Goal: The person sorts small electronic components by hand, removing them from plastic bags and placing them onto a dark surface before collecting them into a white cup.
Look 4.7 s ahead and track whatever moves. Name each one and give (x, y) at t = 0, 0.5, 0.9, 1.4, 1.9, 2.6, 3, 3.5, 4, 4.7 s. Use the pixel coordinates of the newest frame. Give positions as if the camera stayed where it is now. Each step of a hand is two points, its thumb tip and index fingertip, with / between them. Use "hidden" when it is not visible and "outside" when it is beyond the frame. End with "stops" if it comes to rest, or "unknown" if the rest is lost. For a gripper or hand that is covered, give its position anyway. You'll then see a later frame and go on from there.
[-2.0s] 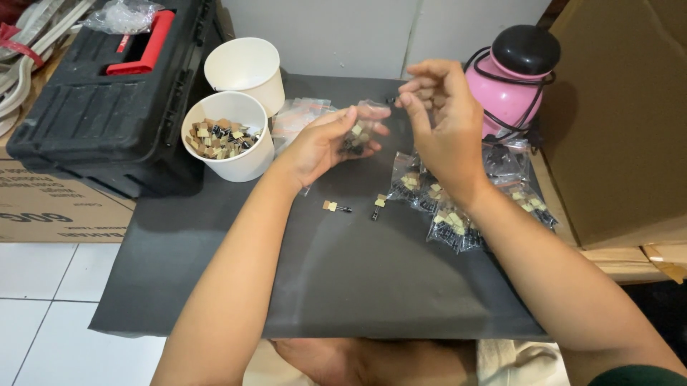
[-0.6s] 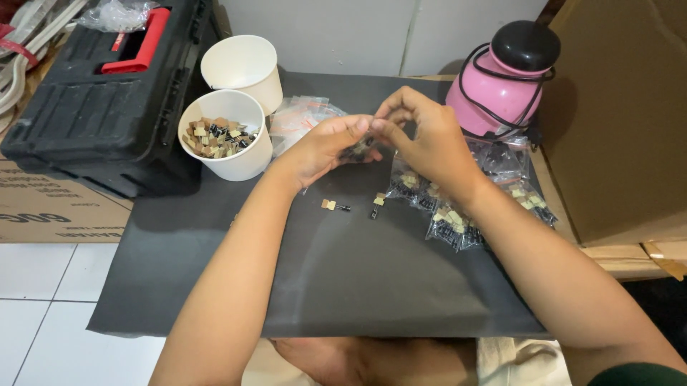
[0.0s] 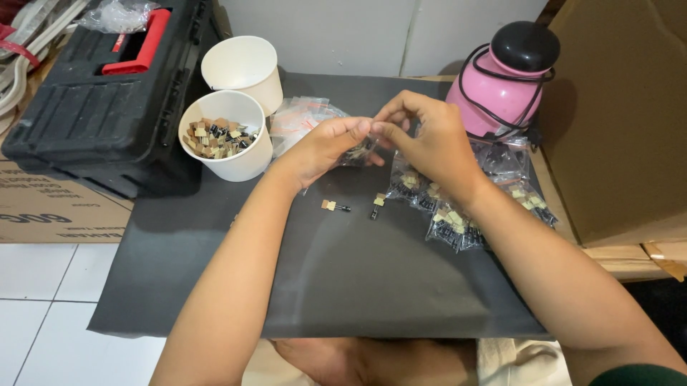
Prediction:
right hand: (373, 131)/(372, 126) (374, 134)/(374, 122) (374, 139)/(369, 128) (375, 138)/(369, 131) (378, 143)/(368, 135) (379, 146)/(368, 136) (377, 145)/(368, 138) (377, 136)/(368, 128) (375, 130)/(368, 126) (376, 130)/(364, 125)

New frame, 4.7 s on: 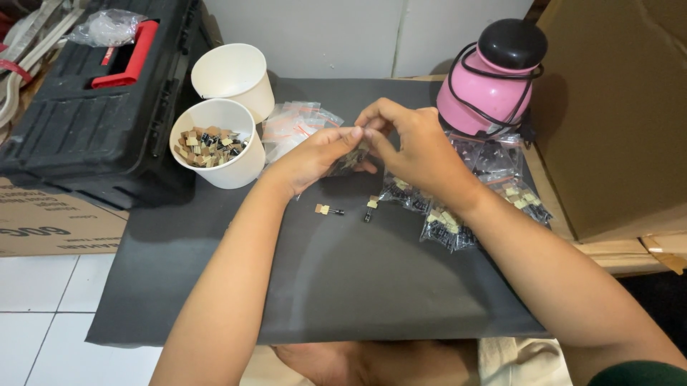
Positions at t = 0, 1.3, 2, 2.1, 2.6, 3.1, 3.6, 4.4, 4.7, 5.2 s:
small clear zip bag of components: (349, 158) (350, 158) (350, 159) (351, 159) (349, 160) (350, 157) (349, 142) (339, 126) stops
small tan and black component: (327, 210) (327, 210) (327, 210) (327, 210) (327, 210) (327, 210) (327, 210) (334, 209) (346, 209) (356, 166)
left hand: (361, 129)/(383, 138) (361, 130)/(380, 138) (361, 130)/(380, 142) (361, 130)/(380, 143) (363, 132)/(380, 148) (363, 129)/(384, 139) (354, 118)/(377, 124) (333, 98)/(363, 107) (331, 96)/(362, 105) (331, 97)/(359, 99)
right hand: (365, 133)/(353, 128) (368, 137)/(355, 133) (369, 139)/(356, 134) (369, 138)/(356, 135) (370, 142)/(357, 136) (365, 137)/(354, 131) (367, 127)/(358, 109) (339, 213)/(324, 205) (351, 211)/(332, 195) (346, 162)/(340, 158)

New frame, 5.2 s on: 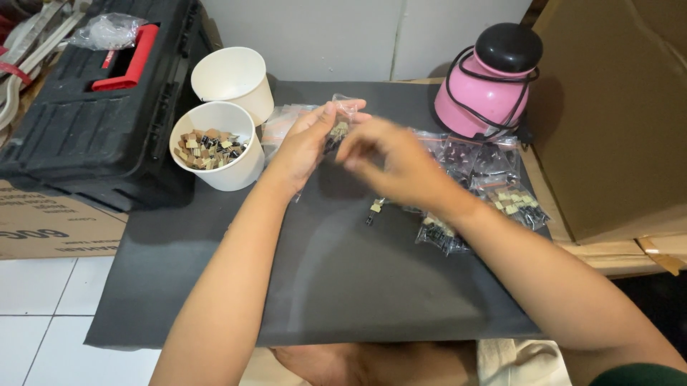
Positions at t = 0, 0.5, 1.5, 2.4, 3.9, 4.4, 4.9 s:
small clear zip bag of components: (339, 125) (353, 136) (350, 147) (324, 118) (356, 141) (358, 142) (349, 143)
small tan and black component: (354, 169) (367, 117) hidden hidden hidden hidden hidden
small tan and black component: (375, 210) (375, 210) (375, 210) (361, 219) hidden hidden hidden
left hand: (330, 100)/(358, 102) (351, 117)/(375, 115) (352, 123)/(378, 123) (303, 88)/(342, 86) (353, 124)/(373, 115) (355, 124)/(378, 121) (350, 118)/(374, 119)
right hand: (344, 164)/(339, 160) (365, 108)/(367, 103) (359, 136)/(359, 130) (360, 227)/(365, 218) (362, 126)/(364, 121) (364, 121)/(367, 120) (354, 135)/(352, 120)

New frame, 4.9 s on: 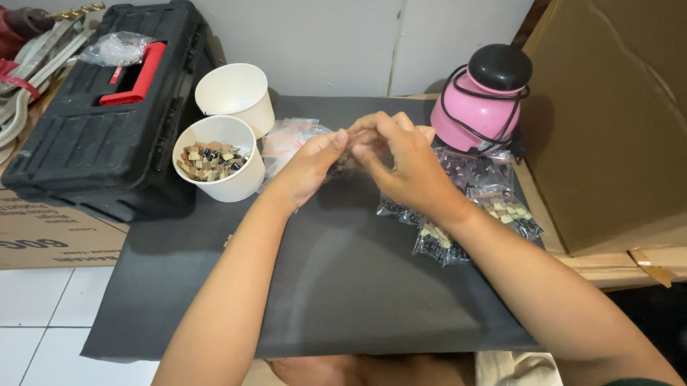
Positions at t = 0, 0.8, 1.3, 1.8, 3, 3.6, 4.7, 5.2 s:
small clear zip bag of components: (348, 157) (359, 149) (354, 148) (352, 148) (363, 153) (413, 115) hidden hidden
left hand: (349, 133)/(372, 133) (354, 128)/(355, 127) (352, 128)/(347, 130) (361, 135)/(357, 134) (362, 134)/(360, 133) (387, 159)/(396, 152) (439, 260)/(460, 203) (393, 165)/(389, 156)
right hand: (353, 149)/(351, 135) (372, 132)/(377, 109) (376, 134)/(380, 105) (378, 131)/(374, 108) (377, 130)/(381, 101) (423, 101)/(429, 77) (466, 239)/(475, 192) (402, 267)/(409, 216)

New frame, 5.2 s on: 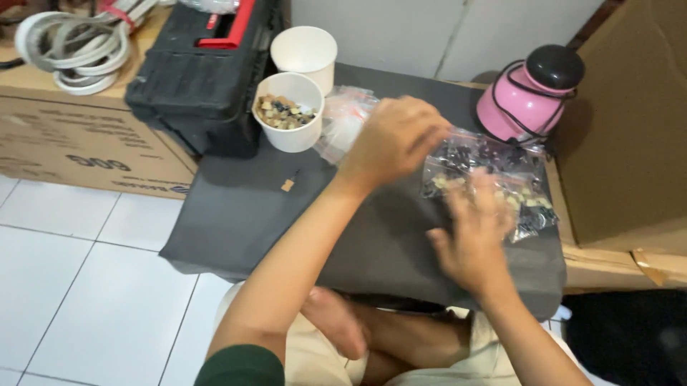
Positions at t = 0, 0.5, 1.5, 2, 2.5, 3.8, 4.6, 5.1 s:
white paper cup of components: (289, 112) (289, 112) (290, 122) (291, 124) (298, 123) (292, 121) (301, 118) (299, 123)
heap of small tan and black components: hidden hidden hidden hidden (306, 166) (310, 187) stops
left hand: (450, 137)/(446, 129) (271, 133)/(259, 133) (263, 156)/(252, 112) (268, 159)/(254, 105) (281, 170)/(263, 105) (277, 172)/(249, 110) (286, 149)/(257, 104) (320, 162)/(268, 111)
right hand: (432, 231)/(450, 186) (324, 96)/(327, 82) (320, 118)/(309, 88) (320, 126)/(308, 95) (326, 122)/(316, 99) (322, 107)/(309, 79) (333, 102)/(333, 100) (340, 105)/(324, 129)

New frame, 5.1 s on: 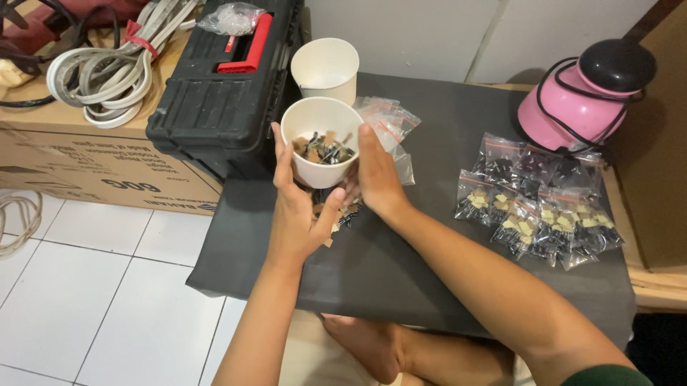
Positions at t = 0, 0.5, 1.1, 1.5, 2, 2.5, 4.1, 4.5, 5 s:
heap of small tan and black components: (341, 214) (341, 214) (341, 214) (315, 213) (311, 203) (316, 228) stops
left hand: (344, 189)/(288, 139) (333, 181)/(291, 138) (290, 194)/(293, 161) (296, 212)/(288, 171) (324, 219)/(288, 180) (320, 226)/(275, 182) (354, 221)/(298, 188) (349, 227)/(295, 192) (342, 231)/(298, 196)
right hand: (365, 125)/(348, 147) (357, 128)/(350, 145) (354, 134)/(347, 124) (329, 200)/(345, 158) (320, 230)/(319, 180) (313, 244)/(326, 194) unknown

